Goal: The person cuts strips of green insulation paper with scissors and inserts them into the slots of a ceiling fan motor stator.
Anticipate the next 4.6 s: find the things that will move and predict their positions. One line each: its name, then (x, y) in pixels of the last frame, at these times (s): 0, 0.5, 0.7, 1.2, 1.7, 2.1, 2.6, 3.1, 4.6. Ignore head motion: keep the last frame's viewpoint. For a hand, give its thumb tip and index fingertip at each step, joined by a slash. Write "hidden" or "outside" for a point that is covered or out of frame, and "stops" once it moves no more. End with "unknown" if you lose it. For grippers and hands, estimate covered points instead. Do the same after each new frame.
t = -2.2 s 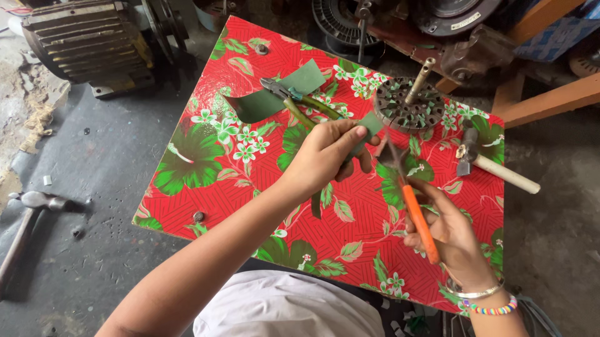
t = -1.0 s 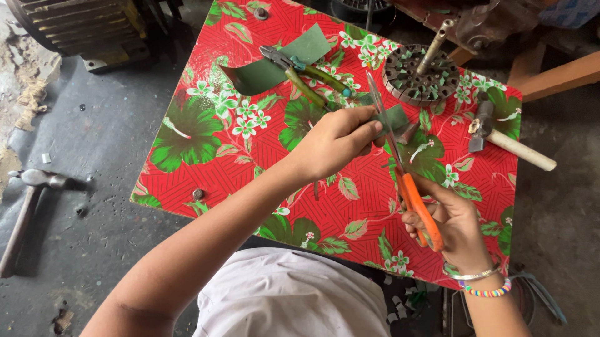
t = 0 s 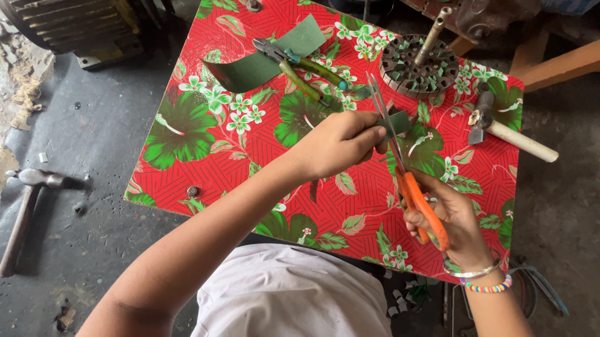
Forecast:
orange-handled scissors: (401, 168) (403, 167) (406, 169) (406, 169) (405, 171) (400, 175) (390, 176) (372, 182) (372, 182)
narrow green paper strip: (384, 126) (386, 126) (387, 126) (389, 131) (386, 133) (376, 141) (338, 173) (343, 162) hidden
small green paper piece: hidden hidden hidden hidden hidden hidden (405, 168) (405, 168) (453, 104)
left hand: (381, 133)/(376, 150) (384, 129)/(378, 149) (387, 128)/(380, 148) (386, 133)/(382, 153) (384, 133)/(379, 155) (378, 137)/(373, 157) (363, 154)/(353, 170) (344, 170)/(351, 162) (411, 95)/(391, 54)
right hand: (410, 215)/(407, 173) (411, 214)/(410, 173) (411, 215)/(411, 173) (412, 217)/(413, 176) (411, 218)/(413, 175) (407, 219)/(409, 178) (393, 215)/(397, 176) (415, 190)/(417, 175) (447, 109)/(461, 93)

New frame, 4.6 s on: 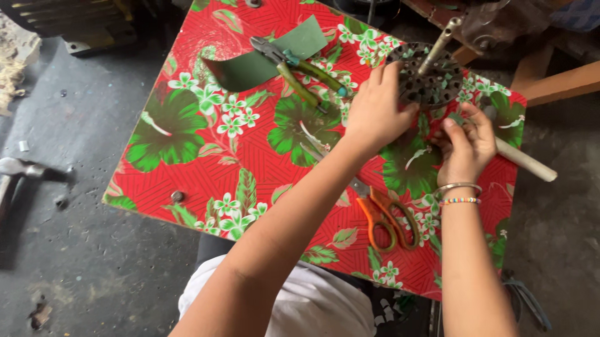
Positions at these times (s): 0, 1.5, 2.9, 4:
small green paper piece: (456, 119) (443, 116) (458, 113) (475, 113)
left hand: (414, 107)/(395, 62) (389, 104)/(396, 70) (377, 104)/(390, 62) (384, 104)/(384, 70)
right hand: (449, 123)/(464, 108) (438, 119)/(449, 105) (459, 119)/(468, 108) (461, 120)/(483, 107)

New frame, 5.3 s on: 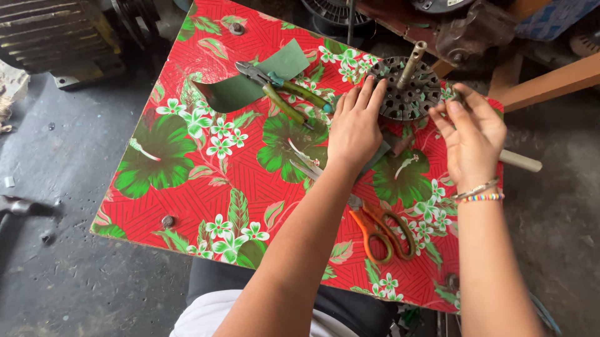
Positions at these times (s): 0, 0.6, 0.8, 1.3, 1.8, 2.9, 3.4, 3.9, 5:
small green paper piece: (449, 95) (434, 98) (441, 107) (450, 120) (425, 128) (413, 135) (413, 135) (415, 136) hidden
left hand: (370, 116)/(380, 80) (369, 117)/(378, 80) (370, 117)/(380, 80) (370, 118)/(378, 80) (390, 131)/(400, 88) (412, 145)/(416, 122) (410, 143)/(410, 123) (408, 144)/(408, 129) (404, 136)/(417, 114)
right hand: (453, 105)/(458, 89) (438, 99)/(437, 94) (444, 101)/(441, 96) (455, 113)/(458, 106) (428, 135)/(431, 121) (420, 133)/(423, 123) (423, 138)/(423, 124) (424, 134)/(426, 133) (416, 142)/(417, 131)

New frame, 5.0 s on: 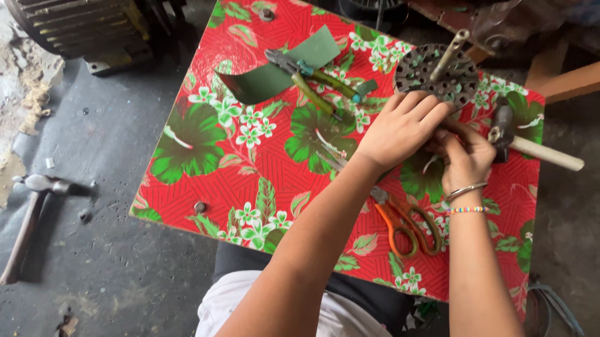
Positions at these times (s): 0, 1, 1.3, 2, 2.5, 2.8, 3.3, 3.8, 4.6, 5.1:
small green paper piece: hidden (439, 122) (466, 105) (459, 106) (454, 114) (453, 112) (452, 117) (454, 116) (454, 113) hidden
left hand: (432, 129)/(447, 105) (412, 103)/(396, 68) (411, 108)/(396, 68) (410, 107)/(399, 64) (410, 108)/(404, 61) (410, 109)/(406, 59) (410, 109)/(406, 61) (410, 109)/(406, 61) (410, 109)/(407, 60) (411, 105)/(402, 54)
right hand: (444, 134)/(445, 123) (443, 130)/(449, 119) (469, 109)/(474, 98) (463, 109)/(461, 105) (456, 117)/(455, 112) (454, 118)/(453, 114) (454, 118)/(457, 113) (458, 121)/(455, 112) (457, 114)/(458, 110) (460, 123)/(471, 112)

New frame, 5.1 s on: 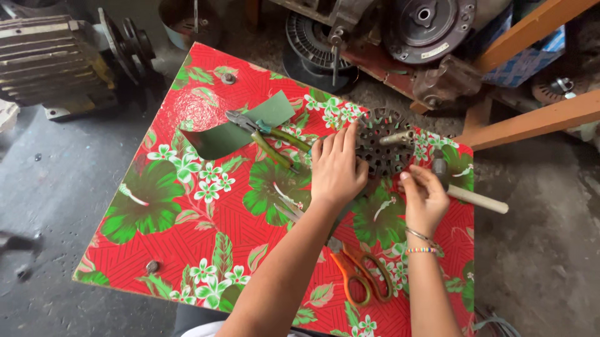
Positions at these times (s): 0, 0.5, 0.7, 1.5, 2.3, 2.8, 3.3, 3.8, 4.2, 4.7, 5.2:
orange-handled scissors: (337, 247) (337, 247) (337, 247) (337, 247) (337, 247) (337, 247) (337, 247) (333, 261) (416, 236) (380, 244) (379, 231)
narrow green paper strip: (345, 211) (345, 211) (345, 211) (345, 211) (353, 195) (341, 185) (341, 187) (334, 198) (337, 194) (357, 206) (366, 202)
left hand: (360, 161)/(350, 120) (357, 161)/(347, 121) (358, 160)/(348, 121) (357, 159)/(348, 120) (348, 202)/(351, 187) (339, 192)/(336, 182) (344, 185)/(343, 205) (332, 194)/(344, 209) (336, 193)/(338, 214) (354, 209)/(348, 229) (365, 203)/(351, 221)
right hand: (405, 174)/(413, 164) (404, 172)/(416, 154) (401, 169)/(416, 153) (411, 178)/(417, 154) (422, 176)/(422, 162) (421, 179)/(417, 168) (376, 287)/(373, 282) (359, 304)/(363, 271) (409, 305)/(417, 240) (383, 299)/(385, 240) (400, 250)/(381, 230)

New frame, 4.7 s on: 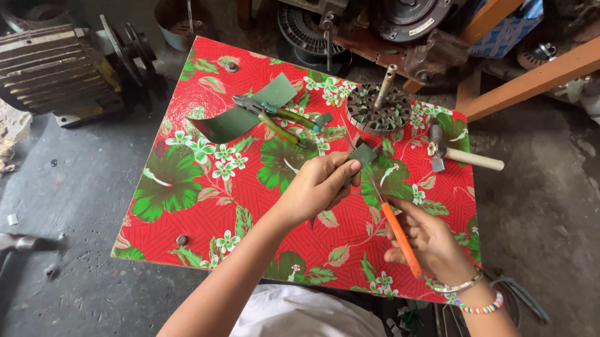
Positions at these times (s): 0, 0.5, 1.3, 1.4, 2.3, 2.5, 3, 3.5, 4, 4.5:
orange-handled scissors: (384, 204) (382, 194) (373, 193) (372, 194) (371, 207) (371, 204) (364, 203) stops
narrow green paper strip: (359, 159) (366, 154) (343, 165) (342, 167) (310, 175) (311, 171) (310, 172) (310, 172) (310, 172) hidden
small green paper piece: hidden hidden hidden hidden (344, 153) (344, 153) (337, 154) (341, 143) (343, 136) (349, 140)
left hand: (357, 162)/(353, 183) (366, 156)/(356, 175) (355, 156)/(343, 173) (355, 156)/(342, 173) (316, 182)/(316, 175) (311, 178)/(310, 162) (320, 179)/(307, 143) (329, 179)/(305, 143) (332, 184)/(315, 143) (334, 185)/(310, 143)
right hand: (392, 250)/(388, 199) (403, 206)/(384, 193) (366, 237)/(369, 197) (366, 235)/(369, 198) (374, 243)/(381, 204) (391, 236)/(392, 202) (343, 154)/(337, 147) (342, 144)/(340, 139) (347, 141)/(345, 134) (344, 144)/(348, 132)

